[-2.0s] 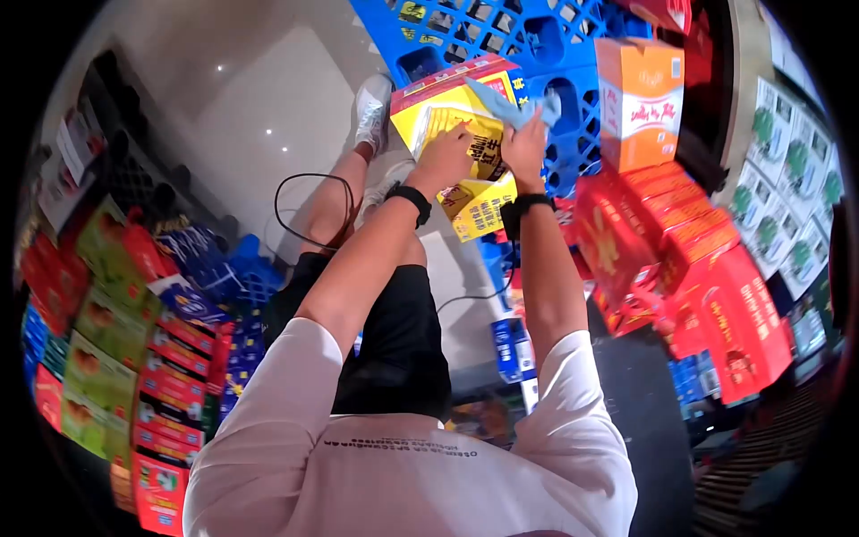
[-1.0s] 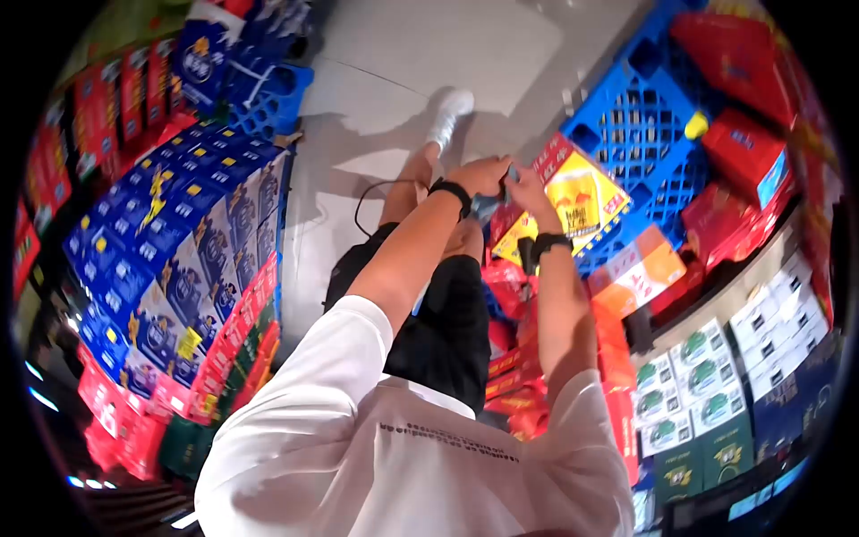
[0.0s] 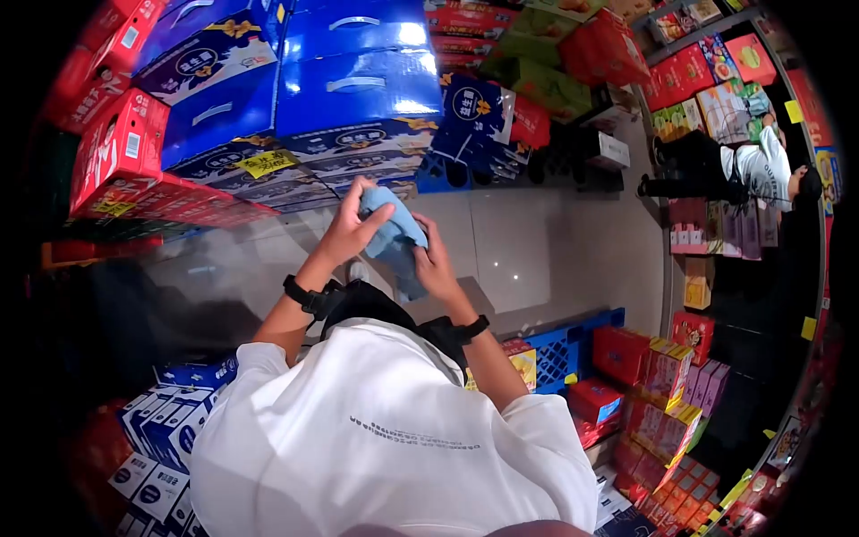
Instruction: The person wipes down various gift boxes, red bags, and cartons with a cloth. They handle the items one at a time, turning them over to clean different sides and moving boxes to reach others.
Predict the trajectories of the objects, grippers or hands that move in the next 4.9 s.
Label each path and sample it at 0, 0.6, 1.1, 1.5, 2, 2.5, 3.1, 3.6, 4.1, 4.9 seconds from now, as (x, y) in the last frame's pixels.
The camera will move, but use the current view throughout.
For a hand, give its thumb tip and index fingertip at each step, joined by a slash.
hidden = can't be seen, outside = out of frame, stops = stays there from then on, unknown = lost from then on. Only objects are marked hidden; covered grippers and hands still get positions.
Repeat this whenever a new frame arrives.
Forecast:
light blue cleaning cloth: (393, 231) (431, 99) (413, 59) (395, 80) (401, 73) (392, 69) (293, 62) (317, 86) (348, 112) (311, 97)
right hand: (413, 233)/(414, 202) (412, 80)/(409, 71) (394, 84)/(394, 64) (362, 115)/(359, 87) (365, 101)/(368, 75) (380, 102)/(392, 71) (300, 102)/(292, 76) (303, 134)/(288, 109) (383, 154)/(357, 139) (329, 136)/(317, 125)

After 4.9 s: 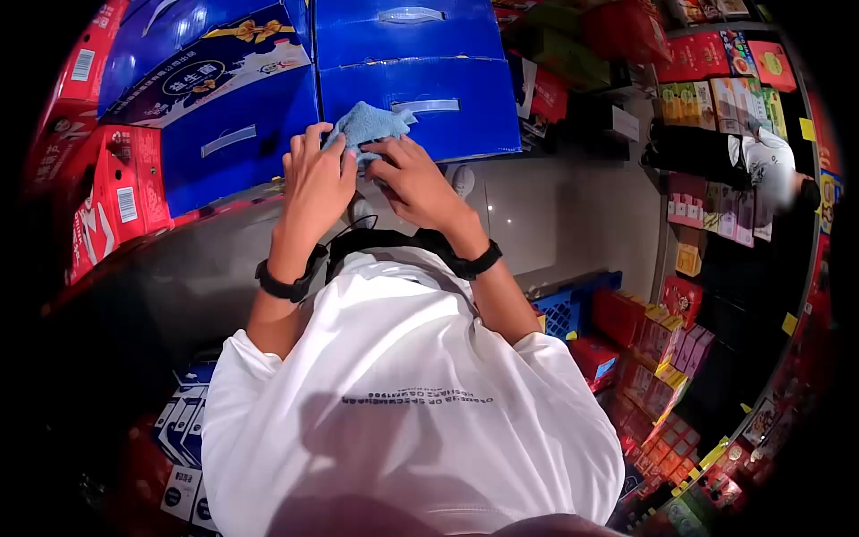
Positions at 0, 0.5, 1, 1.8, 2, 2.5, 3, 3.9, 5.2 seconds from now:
light blue cleaning cloth: (366, 130) (475, 105) (513, 102) (478, 99) (495, 96) (403, 45) (461, 19) outside outside
left hand: (353, 148)/(342, 131) (484, 100)/(446, 61) (527, 121)/(516, 88) (474, 98)/(446, 76) (496, 98)/(477, 73) (378, 38)/(354, 14) (466, 27)/outside (369, 5)/outside unknown
right hand: (398, 186)/(383, 175) (531, 166)/(522, 151) (545, 135)/(539, 110) (530, 113)/(526, 92) (538, 119)/(535, 96) (448, 84)/(440, 39) (486, 42)/(492, 25) outside outside

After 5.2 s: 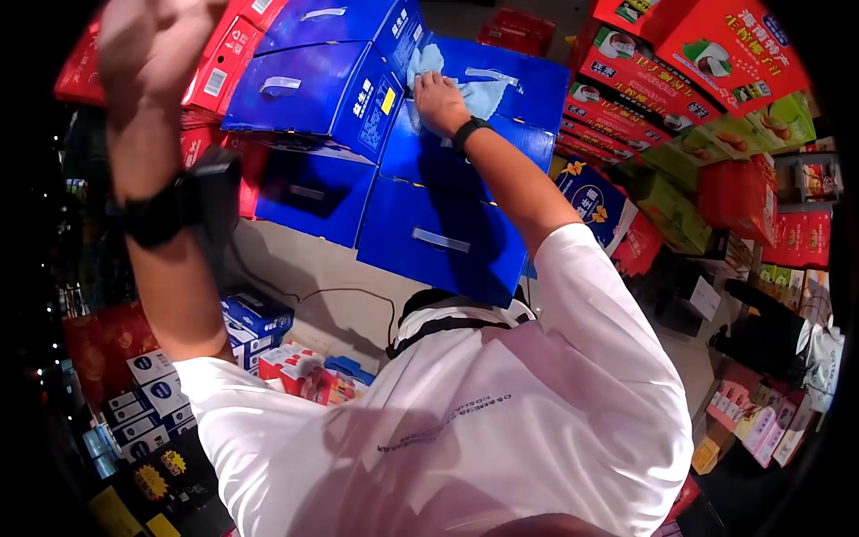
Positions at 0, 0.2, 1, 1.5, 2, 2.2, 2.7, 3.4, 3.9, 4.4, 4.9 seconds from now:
light blue cleaning cloth: (454, 89) (494, 89) (485, 70) (541, 96) (511, 93) (531, 133) (469, 113) (505, 156) (337, 216) (456, 257) (491, 272)
left hand: outside outside (461, 86)/(453, 61) (535, 102)/(548, 85) (496, 92)/(516, 72) (503, 116)/(531, 97) (442, 123)/(455, 104) (478, 168)/(493, 154) (336, 259)/(341, 241) (435, 294)/(439, 277) (451, 287)/(464, 275)
right hand: (423, 89)/(425, 76) (468, 79)/(474, 64) (479, 100)/(505, 83) (537, 116)/(542, 112) (526, 139)/(536, 140) (521, 179)/(532, 186) (455, 135)/(464, 134) (485, 202)/(491, 193) (350, 256)/(343, 240) (457, 304)/(461, 299) (473, 298)/(478, 284)

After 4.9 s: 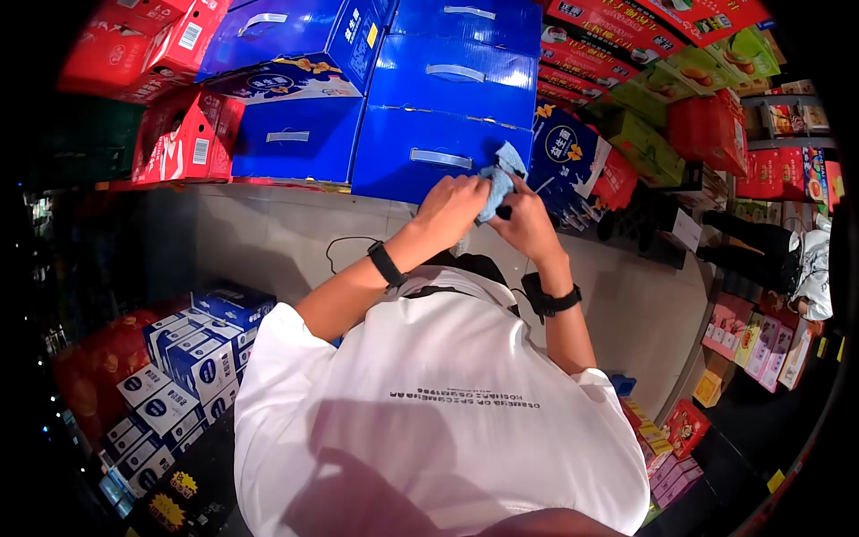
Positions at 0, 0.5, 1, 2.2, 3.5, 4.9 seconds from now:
light blue cleaning cloth: (499, 180) (417, 152) (287, 128) (478, 159) (482, 65) (515, 158)
left hand: (459, 202)/(472, 187) (403, 187)/(399, 146) (281, 178)/(276, 150) (449, 206)/(455, 184) (494, 117)/(484, 60) (482, 170)/(489, 161)
right hand: (485, 210)/(487, 195) (416, 171)/(424, 155) (286, 162)/(286, 145) (470, 189)/(478, 158) (491, 92)/(485, 71) (501, 180)/(518, 161)

